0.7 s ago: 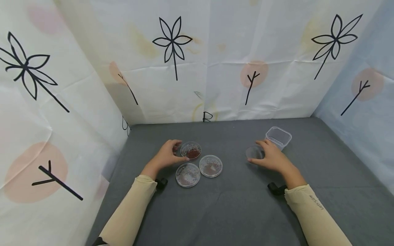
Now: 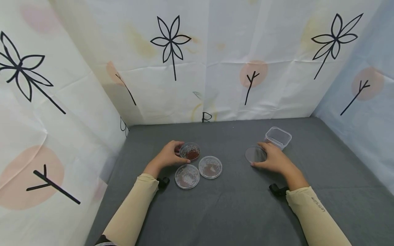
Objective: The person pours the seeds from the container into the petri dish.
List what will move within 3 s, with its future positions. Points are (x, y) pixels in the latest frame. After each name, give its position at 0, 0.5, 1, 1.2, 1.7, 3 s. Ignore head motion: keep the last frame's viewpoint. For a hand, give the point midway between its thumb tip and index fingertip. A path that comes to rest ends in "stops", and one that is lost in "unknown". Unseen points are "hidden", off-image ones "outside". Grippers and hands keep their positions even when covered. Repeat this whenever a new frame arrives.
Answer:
clear round petri dish lid: (255, 155) (255, 151) (253, 149) (249, 148) (226, 145) hidden
right hand: (254, 154) (252, 146) (248, 145) (244, 149) (220, 149) unknown

